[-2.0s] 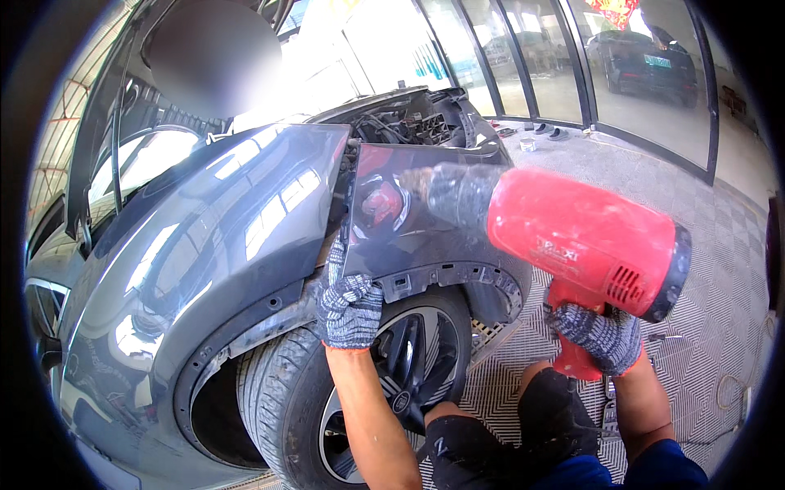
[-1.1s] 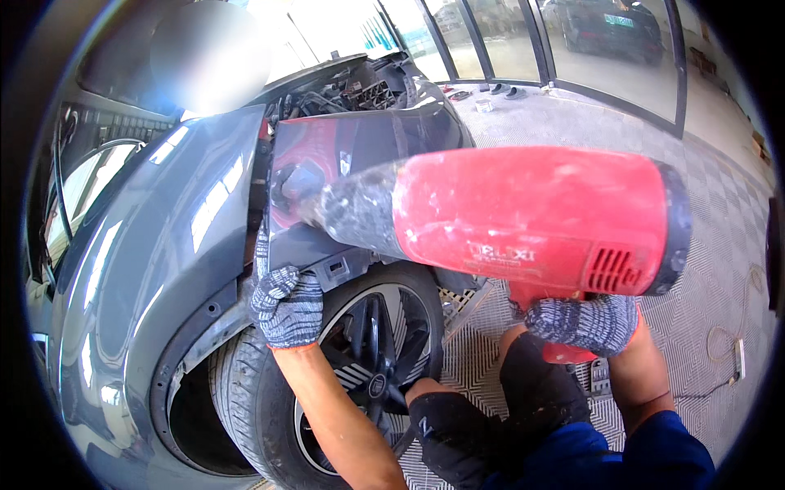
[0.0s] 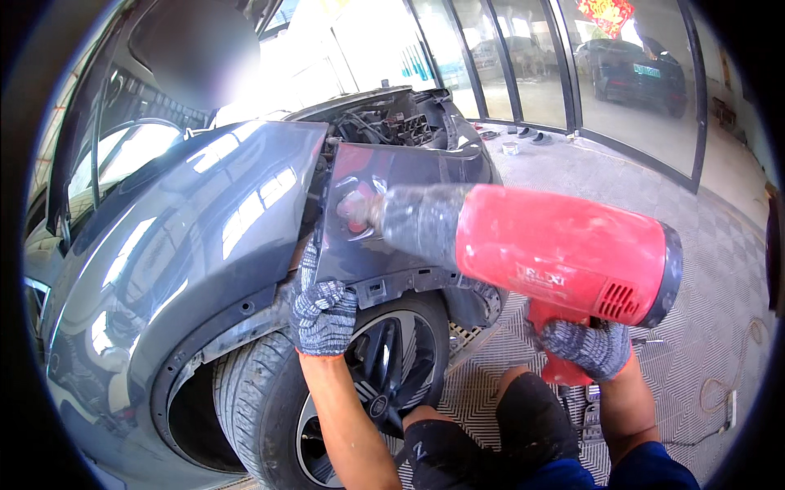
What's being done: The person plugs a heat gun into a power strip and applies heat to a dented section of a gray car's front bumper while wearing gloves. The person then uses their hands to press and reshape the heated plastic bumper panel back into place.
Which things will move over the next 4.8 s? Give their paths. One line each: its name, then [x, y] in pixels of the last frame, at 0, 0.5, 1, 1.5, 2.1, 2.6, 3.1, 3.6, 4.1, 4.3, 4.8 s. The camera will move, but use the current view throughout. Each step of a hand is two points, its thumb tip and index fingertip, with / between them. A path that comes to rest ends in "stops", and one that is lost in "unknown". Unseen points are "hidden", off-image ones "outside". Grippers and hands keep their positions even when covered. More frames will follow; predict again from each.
red heat gun: [546, 249] [554, 242] [540, 243] [550, 231] [553, 231] [537, 188] [526, 201] [520, 197] [533, 192] [532, 201] [524, 211]
left hand: [329, 291]/[325, 244] [334, 271]/[326, 229] [307, 261]/[313, 234] [316, 264]/[322, 227] [322, 274]/[327, 242] [327, 271]/[331, 239] unknown
right hand: [537, 354]/[543, 288] [554, 337]/[554, 288] [551, 339]/[545, 307] [560, 321]/[556, 280] [566, 330]/[564, 270] [549, 290]/[547, 223] [551, 301]/[551, 231] [543, 297]/[542, 235] [547, 294]/[549, 229] [549, 283]/[549, 232] [549, 296]/[542, 258]

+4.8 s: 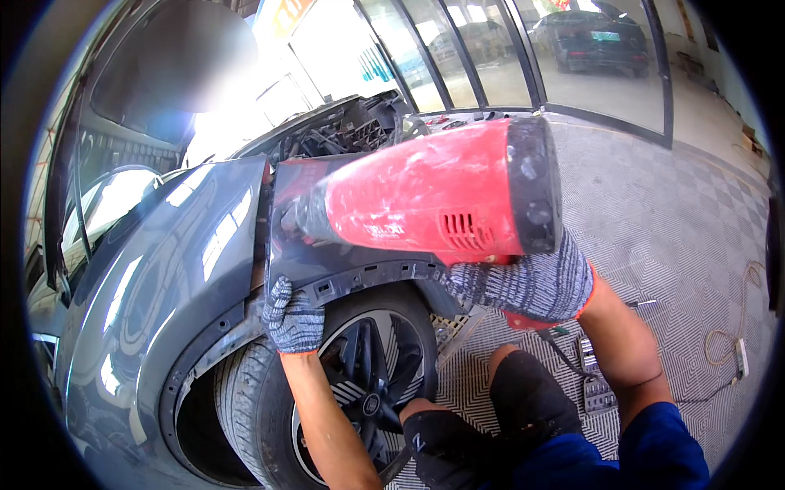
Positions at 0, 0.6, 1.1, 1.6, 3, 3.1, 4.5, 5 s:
red heat gun: [423, 198] [421, 202] [419, 208] [421, 188] [423, 183] [421, 180] [438, 191] [452, 185]
left hand: [286, 286]/[287, 253] [290, 287]/[289, 252] [285, 290]/[284, 260] [281, 294]/[280, 267] [283, 297]/[281, 267] [282, 297]/[280, 267] [292, 291]/[291, 261] [286, 293]/[286, 265]
right hand: [465, 274]/[449, 239] [477, 275]/[453, 227] [454, 293]/[445, 246] [448, 292]/[438, 248] [449, 287]/[447, 231] [447, 287]/[446, 231] [467, 287]/[462, 235] [479, 291]/[467, 253]

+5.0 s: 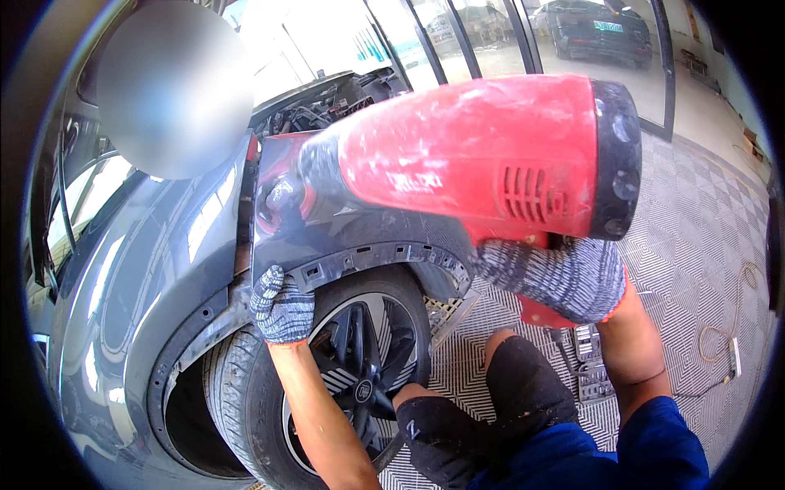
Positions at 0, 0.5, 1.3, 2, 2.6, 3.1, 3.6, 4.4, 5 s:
red heat gun: [460, 157] [496, 192] [510, 187] [493, 193] [495, 188] [521, 190] [531, 187] [557, 196] [566, 185]
left hand: [270, 279]/[270, 248] [273, 274]/[271, 242] [270, 279]/[269, 250] [274, 276]/[270, 244] [245, 254]/[255, 233] [250, 252]/[266, 226] [239, 265]/[256, 232] [272, 221]/[264, 191] [270, 235]/[264, 189]
right hand: [488, 280]/[476, 236] [523, 298]/[497, 262] [536, 286]/[507, 249] [525, 292]/[497, 256] [514, 290]/[503, 239] [546, 293]/[543, 208] [564, 292]/[555, 207] [572, 292]/[572, 229] [598, 289]/[583, 212]

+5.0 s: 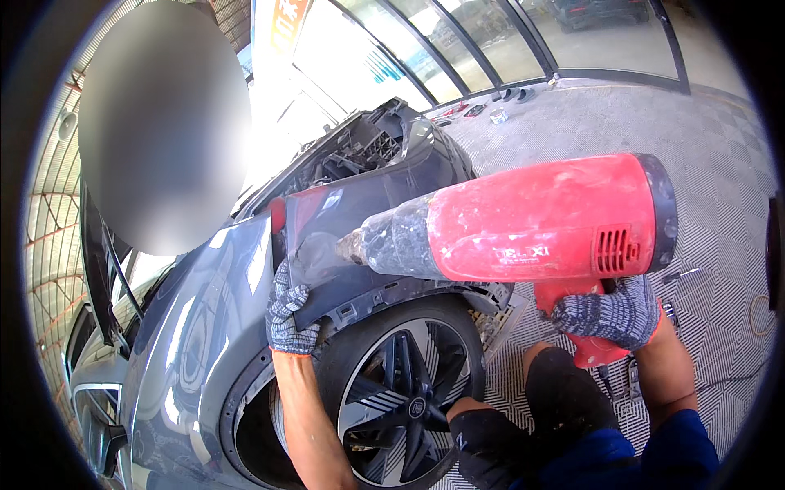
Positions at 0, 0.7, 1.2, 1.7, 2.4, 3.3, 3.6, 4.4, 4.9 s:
red heat gun: [527, 227] [489, 220] [471, 221] [473, 208] [433, 198] [459, 223] [457, 212] [493, 204] [473, 212]
left hand: [302, 298]/[294, 257] [299, 301]/[297, 258] [306, 312]/[304, 266] [305, 314]/[303, 265] [310, 303]/[301, 269] [310, 304]/[305, 266] [314, 309]/[304, 276] [303, 303]/[300, 274] [298, 302]/[299, 273]
right hand: [564, 330]/[554, 248] [522, 313]/[517, 255] [510, 319]/[505, 247] [501, 302]/[502, 233] [464, 298]/[471, 222] [493, 309]/[493, 245] [490, 307]/[486, 240] [517, 303]/[515, 241] [500, 323]/[500, 240]

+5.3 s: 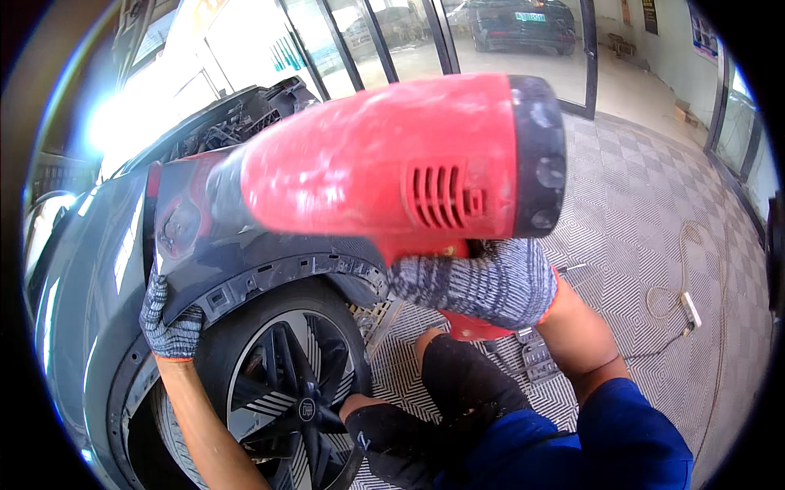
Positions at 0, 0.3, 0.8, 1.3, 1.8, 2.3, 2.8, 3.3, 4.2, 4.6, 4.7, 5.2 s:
red heat gun: [380, 169] [393, 149] [379, 181] [392, 143] [384, 171] [399, 159] [429, 152] [402, 181] [378, 165] [387, 169] [390, 182] [396, 168]
left hand: [161, 288]/[168, 271] [161, 289]/[166, 270] [153, 280]/[172, 265] [171, 286]/[175, 260] [162, 284]/[169, 260] [179, 293]/[169, 262] [151, 279]/[165, 259] [146, 271]/[168, 252] [171, 285]/[174, 246] [175, 289]/[177, 249] [174, 288]/[177, 244] [174, 293]/[166, 242]
right hand: [407, 290]/[392, 232] [405, 289]/[391, 229] [402, 298]/[391, 238] [405, 282]/[394, 221] [400, 285]/[390, 223] [403, 290]/[401, 216] [430, 267]/[414, 197] [459, 281]/[435, 227] [412, 287]/[410, 204] [421, 275]/[420, 196] [422, 280]/[423, 196] [427, 277]/[424, 191]

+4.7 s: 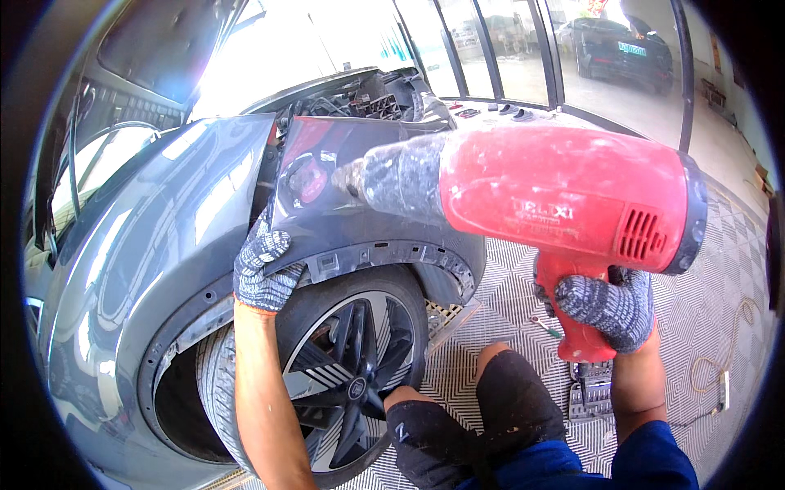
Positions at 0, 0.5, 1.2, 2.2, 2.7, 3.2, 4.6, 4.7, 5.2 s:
red heat gun: [549, 196] [557, 184] [531, 192] [501, 158] [506, 156] [500, 158] [545, 147] [535, 167] [549, 174]
left hand: [280, 239]/[291, 196] [279, 244]/[278, 192] [270, 247]/[277, 197] [278, 224]/[281, 184] [249, 211]/[288, 181] [258, 219]/[276, 184] [245, 205]/[287, 179] [242, 207]/[285, 180] [244, 204]/[292, 176]
right hand: [563, 289]/[569, 215] [567, 287]/[571, 211] [554, 297]/[555, 208] [520, 237]/[512, 194] [516, 235]/[513, 193] [509, 245]/[512, 215] [543, 229]/[538, 186] [552, 234]/[540, 191] [559, 263]/[550, 212]

